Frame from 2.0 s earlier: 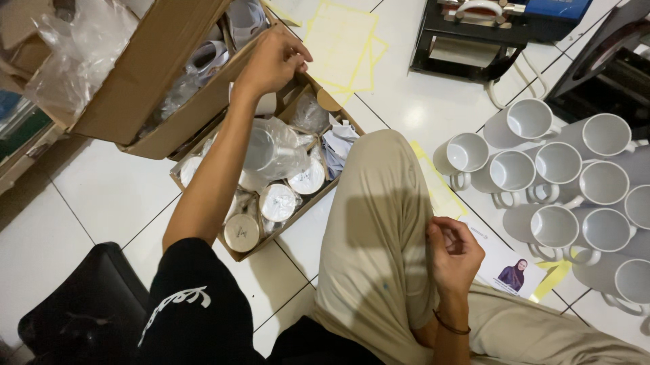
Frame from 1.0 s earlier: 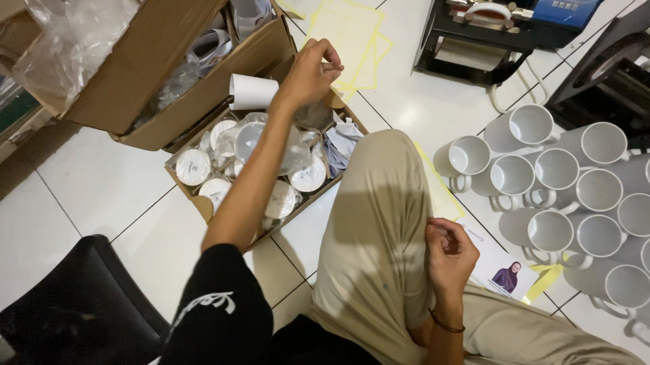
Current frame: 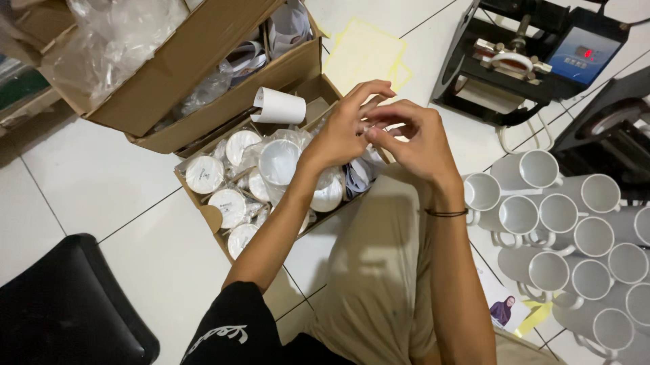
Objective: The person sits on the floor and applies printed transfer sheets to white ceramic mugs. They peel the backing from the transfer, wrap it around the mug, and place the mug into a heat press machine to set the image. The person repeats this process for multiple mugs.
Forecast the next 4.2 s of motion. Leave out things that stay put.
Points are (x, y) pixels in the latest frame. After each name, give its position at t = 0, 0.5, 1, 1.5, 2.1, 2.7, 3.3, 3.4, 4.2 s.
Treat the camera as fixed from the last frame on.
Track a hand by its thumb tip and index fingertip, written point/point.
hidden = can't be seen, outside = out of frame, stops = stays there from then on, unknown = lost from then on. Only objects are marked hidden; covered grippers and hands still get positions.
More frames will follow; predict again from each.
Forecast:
plain white mug: (281, 164) (281, 164) (281, 164) (281, 164) (285, 161) (292, 161) (330, 156) (357, 146) (367, 142)
clear plastic mug bag: (282, 180) (282, 180) (282, 180) (282, 180) (293, 169) (295, 176) (273, 163) (256, 160) (123, 32)
curled white paper: (279, 106) (279, 106) (279, 106) (279, 106) (279, 106) (279, 106) (279, 106) (279, 106) (265, 114)
small white sticker: (364, 128) (359, 105) (354, 115) stops
left hand: (373, 141)/(396, 104) (343, 147)/(318, 89) (328, 147)/(308, 114) (282, 138)/(274, 123) (267, 167)/(253, 145) (294, 191)/(279, 175) (234, 164)/(239, 165) (215, 156)/(202, 150) (314, 108)/(312, 97)
right hand: (366, 137)/(368, 119) (362, 112)/(357, 107) (363, 119)/(372, 109) (358, 124)/(363, 118) (302, 162)/(320, 141) (313, 183)/(316, 173) (384, 166)/(387, 154) (409, 167)/(401, 163) (409, 170)/(394, 173)

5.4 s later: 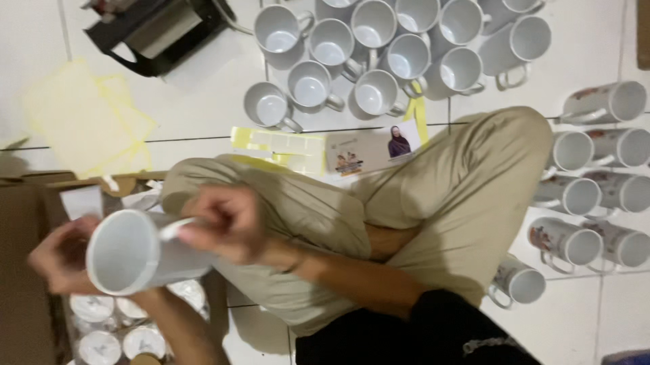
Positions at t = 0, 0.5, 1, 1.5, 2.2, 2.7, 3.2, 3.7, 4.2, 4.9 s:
plain white mug: (144, 250) (484, 115) (422, 127) (368, 161) (366, 167) (316, 170) (292, 162) stops
left hand: (95, 216)/(88, 227) (378, 159)/(367, 138) (373, 155)/(364, 137) (377, 196)/(372, 143) (376, 199)/(368, 147) (237, 146)/(215, 104) (179, 92)/(118, 35) (188, 78)/(111, 37) (184, 76)/(110, 42) (180, 70)/(114, 39)
right hand: (187, 234)/(213, 228) (512, 116)/(539, 158) (444, 125)/(479, 154) (376, 168)/(393, 159) (374, 166)/(389, 167) (333, 168)/(343, 170) (268, 130)/(277, 113) outside unknown

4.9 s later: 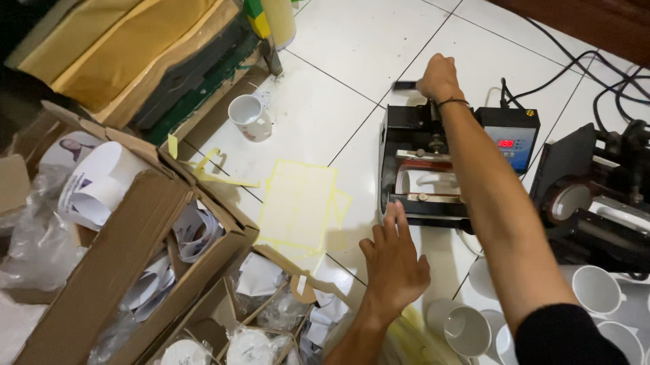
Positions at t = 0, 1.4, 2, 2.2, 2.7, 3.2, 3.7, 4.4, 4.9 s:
white printed mug: (425, 182) outside outside outside outside outside hidden hidden hidden
white mug wrapped in transfer paper: (462, 327) (462, 327) (462, 327) (462, 327) (462, 327) (462, 327) (459, 323) (534, 200) (482, 188)
left hand: (425, 263)/(399, 211) (436, 259)/(434, 218) outside outside outside outside (441, 273)/(447, 262) (394, 210)/(373, 215) (398, 211)/(376, 216)
right hand: (428, 87)/(432, 72) outside outside outside outside outside outside/(468, 364) (580, 214)/(580, 222) (501, 184)/(505, 198)

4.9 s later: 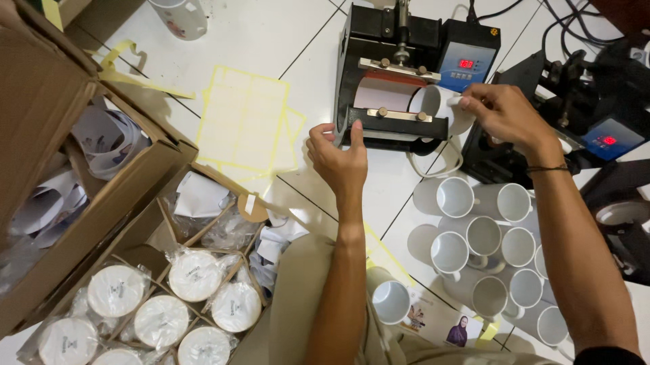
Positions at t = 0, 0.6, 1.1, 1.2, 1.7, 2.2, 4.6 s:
white mug wrapped in transfer paper: (442, 109) (428, 104) (416, 100) (411, 100) (370, 96) (374, 95) (400, 108)
right hand: (461, 104)/(461, 120) (446, 103)/(446, 114) (432, 100)/(432, 108) (425, 97)/(427, 106) (380, 94)/(386, 100) (390, 95)/(393, 104) outside

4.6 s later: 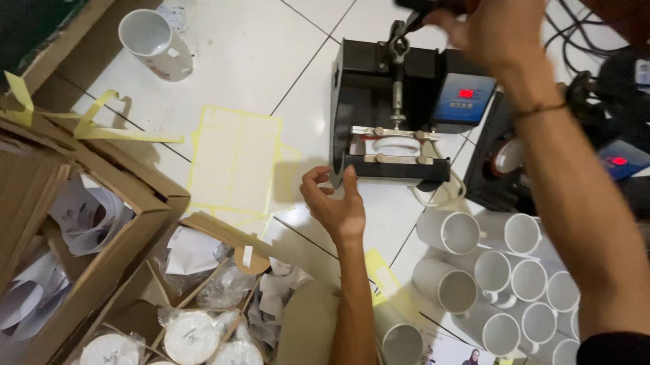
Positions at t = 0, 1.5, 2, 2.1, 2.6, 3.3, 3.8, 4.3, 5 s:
plain white mug: (399, 340) (399, 340) (399, 340) (399, 340) (399, 336) outside outside outside outside
heat press lever with red grip: (437, 8) (416, 67) (416, 67) (416, 67) hidden hidden hidden hidden hidden
printed transfer sheet: (455, 354) (455, 354) (455, 354) (455, 354) (455, 354) (455, 354) (455, 359) outside outside
left hand: (350, 177)/(329, 177) (349, 173)/(329, 177) (350, 169)/(328, 172) (348, 177)/(327, 179) (348, 195)/(333, 196) outside/(448, 353) outside/(456, 343) outside/(459, 360) outside
right hand: (439, 22)/(466, 22) (471, 148)/(475, 110) (494, 173)/(491, 143) (496, 232)/(494, 209) outside outside outside outside outside

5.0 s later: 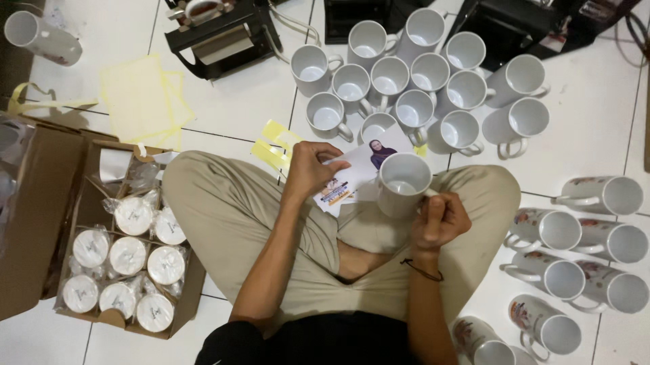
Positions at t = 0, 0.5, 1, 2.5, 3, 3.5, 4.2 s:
plain white mug: (402, 185) (357, 164) (353, 162) (363, 151) (363, 152) (356, 155) (333, 157)
printed transfer sheet: (357, 168) (336, 152) (317, 171) (360, 171) (359, 167) (353, 162) (325, 161)
left hand: (348, 172)/(346, 161) (335, 163)/(334, 151) (325, 177)/(326, 134) (356, 161)/(351, 120) (370, 168)/(356, 136) (375, 169)/(352, 146) (331, 156)/(337, 148)
right hand: (441, 201)/(431, 212) (395, 174)/(390, 187) (404, 162)/(395, 182) (406, 157)/(401, 174) (405, 154)/(402, 173) (396, 152)/(394, 171) (342, 175)/(353, 146)

